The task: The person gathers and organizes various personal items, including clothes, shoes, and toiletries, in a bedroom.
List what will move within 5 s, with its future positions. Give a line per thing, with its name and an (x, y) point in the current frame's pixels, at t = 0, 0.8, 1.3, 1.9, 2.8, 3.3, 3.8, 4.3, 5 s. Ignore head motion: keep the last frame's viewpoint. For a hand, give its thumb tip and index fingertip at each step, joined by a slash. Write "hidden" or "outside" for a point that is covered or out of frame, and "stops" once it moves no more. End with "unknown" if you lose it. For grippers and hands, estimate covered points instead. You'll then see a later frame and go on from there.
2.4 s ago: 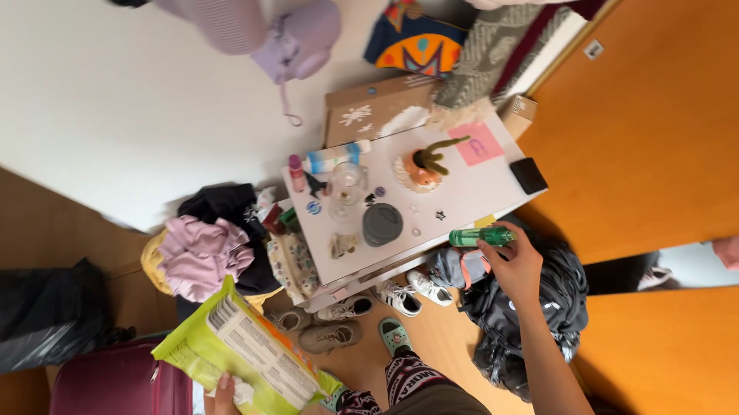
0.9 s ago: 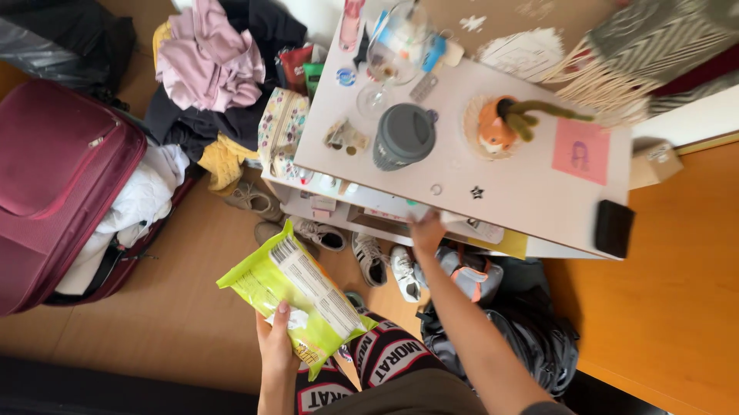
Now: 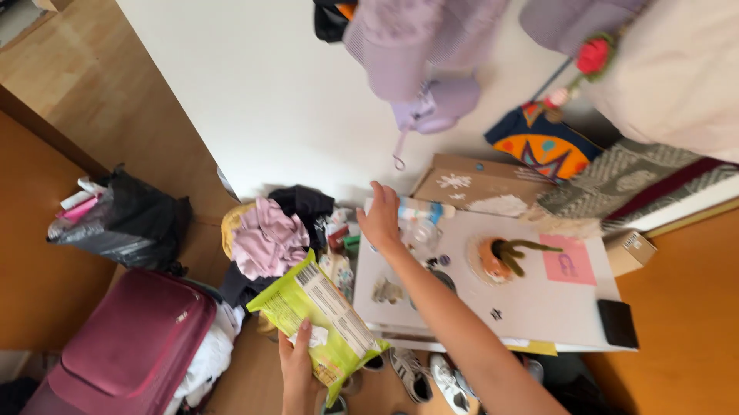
pink spray bottle: (369, 207) (364, 241) (457, 395) (461, 325) hidden hidden hidden hidden hidden
lime green wet wipes pack: (318, 323) (279, 339) outside outside outside (81, 412) (65, 219) (78, 135) (106, 140)
crumpled white wipe: (314, 337) (271, 360) outside outside outside (157, 376) (145, 240) (139, 173) (137, 169)
left hand: (305, 323)/(300, 312) (268, 345)/(266, 332) outside/(334, 405) outside/(372, 411) outside (157, 372)/(141, 351) (131, 253)/(123, 248) (133, 171)/(142, 180) (141, 171)/(131, 163)
right hand: (361, 209)/(375, 185) (360, 242)/(367, 231) (455, 398)/(462, 389) (459, 323)/(467, 321) outside/(352, 407) (181, 374)/(192, 346) (142, 241)/(159, 223) (136, 171)/(156, 166) (162, 175)/(179, 171)

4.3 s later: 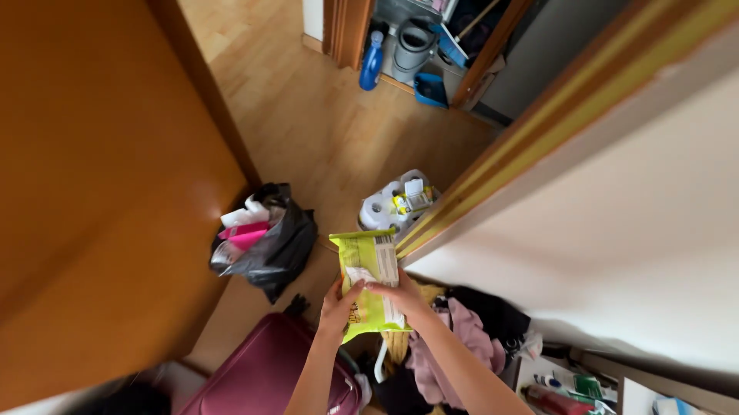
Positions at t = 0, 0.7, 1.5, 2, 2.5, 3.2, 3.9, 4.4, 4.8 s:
lime green wet wipes pack: (371, 284) (363, 265) (336, 276) (332, 240) (384, 220) (533, 297) stops
crumpled white wipe: (359, 277) (348, 260) (240, 239) hidden hidden hidden hidden hidden hidden
left hand: (363, 283)/(352, 277) (352, 263)/(344, 250) (245, 240)/(237, 234) (292, 242)/(293, 241) (335, 246)/(336, 245) (344, 250)/(348, 249) (383, 255)/(391, 252) outside outside
right hand: (370, 288)/(375, 268) (368, 269)/(375, 255) (342, 282)/(347, 275) (338, 239)/(339, 238) (388, 215)/(385, 213) (378, 221)/(377, 221) (414, 271)/(410, 266) outside outside

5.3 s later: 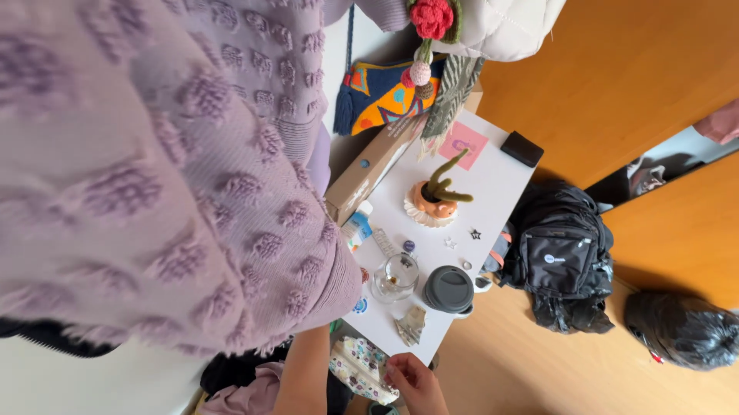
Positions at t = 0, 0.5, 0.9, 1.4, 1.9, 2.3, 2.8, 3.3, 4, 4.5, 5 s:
blue and white medicine box: (357, 229) (317, 286) (320, 378) outside outside outside outside outside (274, 339) (287, 321) (286, 326)
left hand: (339, 260)/(324, 252) (317, 298)/(299, 289) (313, 408)/(297, 376) outside outside outside outside outside outside outside outside
right hand: (391, 367)/(388, 364) (370, 386)/(367, 382) outside/(331, 355) outside/(314, 404) (355, 410)/(351, 393) outside outside outside (272, 350)/(266, 327) (293, 338)/(291, 322) (289, 341)/(288, 317)

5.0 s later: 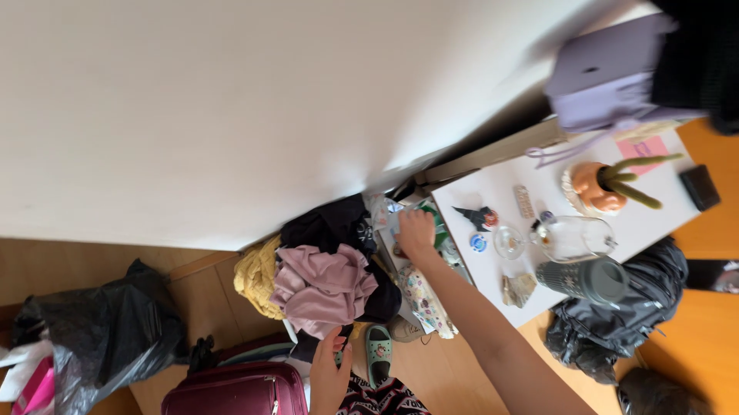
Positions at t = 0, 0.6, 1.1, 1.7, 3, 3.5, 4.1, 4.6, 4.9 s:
blue and white medicine box: (396, 221) (443, 230) hidden hidden hidden hidden hidden hidden hidden
pill blister pack: (523, 201) (523, 201) (523, 201) (523, 201) (664, 383) (597, 410) outside (601, 393) (551, 348)
left hand: (348, 346)/(338, 328) (428, 293)/(428, 280) (466, 219)/(468, 199) (456, 219)/(461, 196) (501, 368)/(497, 349) (576, 395)/(572, 393) outside outside (550, 406)/(549, 397)
right hand: (395, 236)/(405, 215) (465, 304)/(468, 294) (541, 358)/(541, 349) (595, 217)/(599, 208) (670, 386)/(641, 369) (596, 403)/(585, 391) outside (612, 391)/(600, 385) (560, 346)/(552, 344)

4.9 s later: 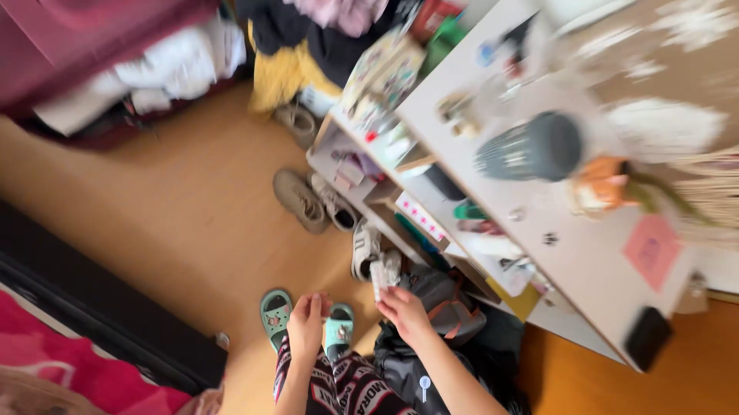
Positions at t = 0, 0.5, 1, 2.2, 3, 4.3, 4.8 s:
pill blister pack: (379, 279) (358, 210) (353, 219) (336, 163) (333, 155) hidden hidden
white sneaker with black stripes: (334, 202) (334, 202) (334, 202) (334, 202) (341, 195) (347, 285) (441, 405)
white sneaker with black stripes: (364, 248) (364, 248) (364, 248) (364, 248) (364, 248) (300, 296) (348, 348)
beige sneaker: (300, 199) (300, 199) (300, 199) (300, 199) (307, 193) (285, 208) (285, 208)
left hand: (316, 292)/(324, 292) (315, 228)/(322, 229) (301, 241)/(308, 242) (298, 215)/(303, 216) (331, 229)/(327, 218) (332, 326)/(339, 287) outside/(389, 375)
right hand: (385, 290)/(380, 286) (361, 216)/(359, 214) (357, 221)/(355, 223) (335, 167)/(338, 164) (348, 230)/(350, 220) (355, 307)/(358, 296) outside

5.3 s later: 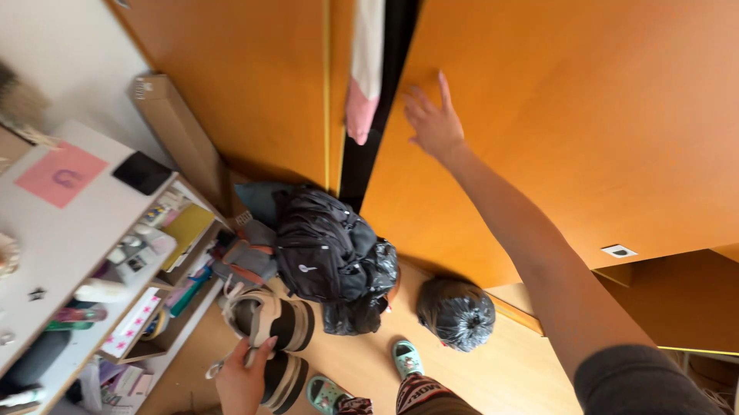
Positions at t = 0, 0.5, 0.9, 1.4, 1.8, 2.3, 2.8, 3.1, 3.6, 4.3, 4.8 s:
white sneaker with black stripes: (268, 319) (356, 302) (391, 288) (413, 272) (428, 266) (421, 255) (425, 244) (420, 255) (414, 232) (407, 227) (407, 227)
white sneaker with black stripes: (273, 379) (381, 350) (414, 339) (424, 316) (438, 309) (415, 282) (393, 230) (384, 222) (375, 218) (389, 221) (416, 217)
orange wooden sliding wardrobe door: (566, 144) (577, 134) (631, 171) (709, 227) (722, 225) (676, 241) (622, 343) stops
left hand: (271, 340)/(260, 340) (360, 316)/(344, 321) (398, 302)/(381, 305) (419, 284)/(403, 285) (433, 280)/(417, 278) (436, 273)/(417, 274) (443, 262)/(438, 259) (417, 254)/(413, 246) (401, 243)/(396, 239) (423, 244)/(421, 237) (420, 249)/(417, 239)
right hand: (411, 146)/(398, 111) (419, 112)/(407, 91) (494, 144)/(494, 130) (594, 192)/(593, 182) (590, 189)/(592, 179) (580, 204)/(587, 193) (422, 264)/(435, 264) (420, 260)/(427, 265) (426, 246)/(432, 244) (417, 236)/(415, 236) (441, 218)/(434, 213)

